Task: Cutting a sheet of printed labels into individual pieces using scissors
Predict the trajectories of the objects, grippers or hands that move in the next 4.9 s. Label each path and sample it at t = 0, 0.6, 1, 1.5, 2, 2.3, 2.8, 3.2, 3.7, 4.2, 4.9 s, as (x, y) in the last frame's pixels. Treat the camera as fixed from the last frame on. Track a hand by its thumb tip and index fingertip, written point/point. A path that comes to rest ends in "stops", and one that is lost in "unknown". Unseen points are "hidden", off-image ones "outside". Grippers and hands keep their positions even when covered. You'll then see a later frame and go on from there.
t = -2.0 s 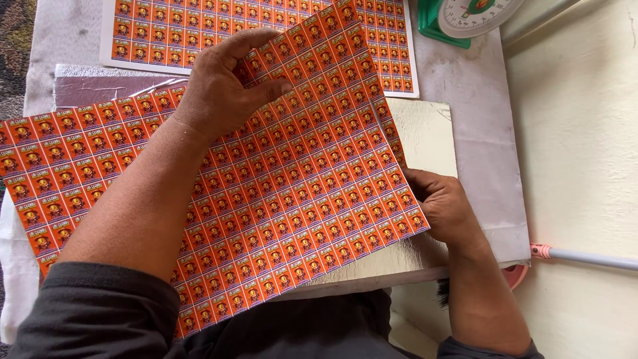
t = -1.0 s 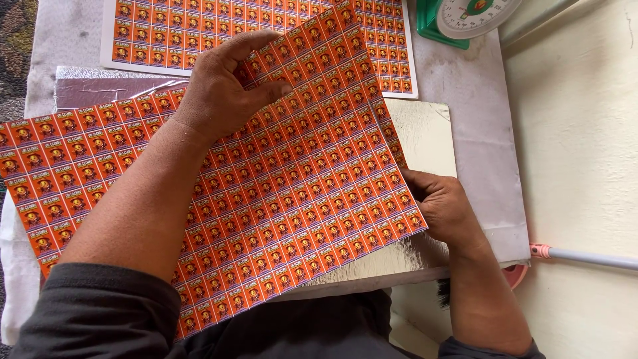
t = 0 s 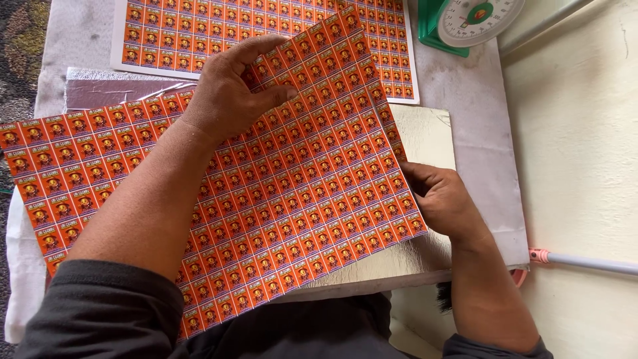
black-handled scissors: (405, 174) (404, 171) (405, 171) (404, 171) (404, 171) (404, 171) (403, 168) (401, 162) (401, 163) (400, 163) (399, 159)
right hand: (386, 196)/(381, 167) (382, 195)/(381, 155) (381, 197)/(383, 154) (381, 195)/(382, 155) (379, 195)/(380, 154) (378, 195)/(379, 154) (382, 184)/(377, 153) (379, 176)/(374, 144) (379, 177)/(376, 142) (375, 179)/(375, 141) (378, 174)/(374, 139)

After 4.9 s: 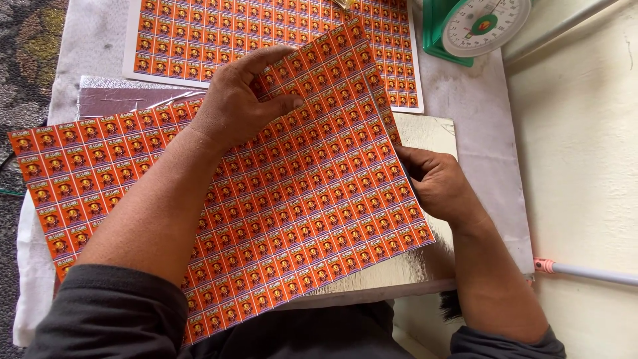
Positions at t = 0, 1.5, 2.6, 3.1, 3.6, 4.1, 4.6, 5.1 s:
black-handled scissors: (404, 168) (400, 158) (397, 151) (396, 149) (395, 149) (395, 150) (394, 150) (393, 144)
right hand: (382, 182)/(379, 147) (372, 179)/(373, 137) (372, 166)/(370, 129) (370, 167)/(370, 127) (371, 165)/(371, 127) (371, 166)/(372, 128) (370, 164)/(372, 126) (369, 154)/(367, 118)

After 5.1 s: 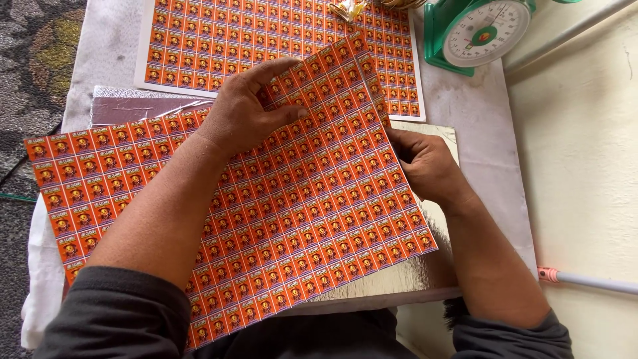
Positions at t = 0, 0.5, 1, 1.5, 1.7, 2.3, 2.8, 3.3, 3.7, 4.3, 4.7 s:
black-handled scissors: (396, 152) (392, 145) (393, 146) (393, 147) (392, 147) (392, 147) (390, 142) stops
right hand: (372, 162)/(370, 126) (369, 159)/(366, 125) (366, 164)/(366, 127) (367, 163)/(366, 126) (367, 162)/(367, 125) (366, 162)/(367, 123) (365, 152)/(362, 121) stops

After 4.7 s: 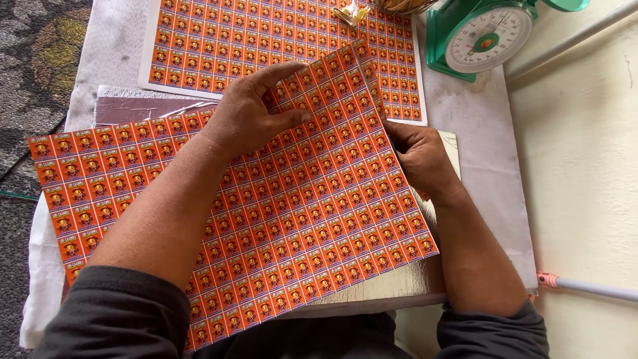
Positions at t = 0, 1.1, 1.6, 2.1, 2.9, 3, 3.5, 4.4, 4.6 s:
trimmed orange label sheet: (246, 207) (244, 207) (244, 207) (244, 206) (244, 205) (244, 205) (244, 206) (236, 194) (209, 169)
black-handled scissors: (392, 144) (391, 139) (390, 138) (389, 138) (389, 138) (389, 138) (389, 138) (447, 94) (449, 97)
left hand: (308, 120)/(305, 67) (308, 120)/(304, 66) (308, 119)/(304, 65) (308, 120)/(305, 64) (308, 120)/(306, 66) (309, 121)/(305, 66) (308, 121)/(304, 65) (266, 78)/(287, 52) (266, 59)/(298, 34)
right hand: (367, 153)/(367, 121) (368, 146)/(368, 113) (365, 150)/(365, 112) (364, 150)/(366, 111) (366, 148)/(368, 115) (366, 150)/(367, 115) (369, 145)/(370, 115) (425, 109)/(427, 97) (425, 112)/(428, 101)

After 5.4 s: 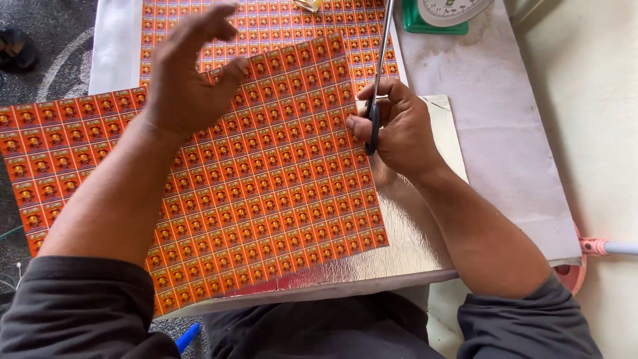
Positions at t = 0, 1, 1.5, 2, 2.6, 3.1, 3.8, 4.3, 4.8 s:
trimmed orange label sheet: (204, 179) (226, 196) (200, 156) (176, 121) (169, 119) stops
black-handled scissors: (377, 85) (348, 104) (403, 66) (401, 62) (391, 70) (448, 55) (459, 53) (378, 74) (354, 96)
narrow orange label strip: (355, 115) (355, 115) (355, 115) (355, 115) (355, 115) (385, 141) (462, 139) (281, 184) (277, 213)
left hand: (239, 59)/(233, 11) (100, 154)/(62, 149) unknown
right hand: (349, 122)/(363, 100) (328, 133)/(340, 113) (374, 88)/(389, 74) (370, 91)/(386, 77) (365, 97)/(377, 86) (421, 56)/(428, 56) (430, 54)/(440, 52) (354, 106)/(362, 87) (332, 138)/(339, 108)

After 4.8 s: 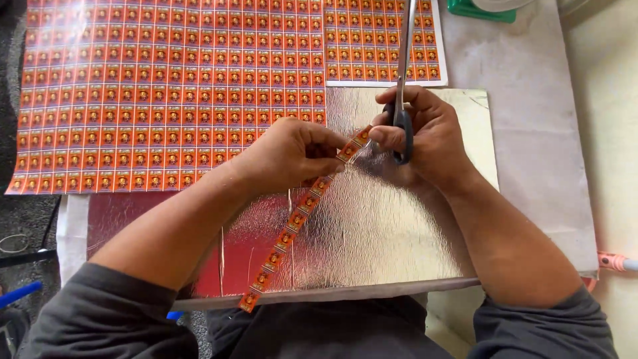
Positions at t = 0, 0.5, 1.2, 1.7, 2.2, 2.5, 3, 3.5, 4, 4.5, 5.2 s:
black-handled scissors: (401, 88) (398, 92) (410, 84) (415, 87) (404, 98) (393, 103) (382, 103) (388, 100) (372, 121) (376, 120) (393, 94)
narrow orange label strip: (302, 212) (286, 206) (279, 200) (281, 199) (274, 205) (273, 202) (257, 201) (259, 198) (255, 196) (255, 200) (258, 192)
left hand: (341, 172)/(350, 156) (348, 160)/(351, 160) (345, 159)/(349, 164) (343, 158)/(347, 165) (342, 160)/(348, 165) (349, 159)/(355, 157) (338, 140)/(343, 144) (343, 146)/(349, 148) (334, 130)/(341, 133) (333, 127)/(341, 128) (334, 144)/(339, 150)
right hand: (370, 134)/(380, 100) (367, 135)/(377, 108) (379, 124)/(386, 99) (382, 127)/(390, 104) (376, 142)/(384, 113) (365, 147)/(373, 117) (372, 152)/(374, 122) (361, 143)/(368, 113) (375, 158)/(369, 137) (371, 159)/(365, 133) (376, 135)/(378, 111)

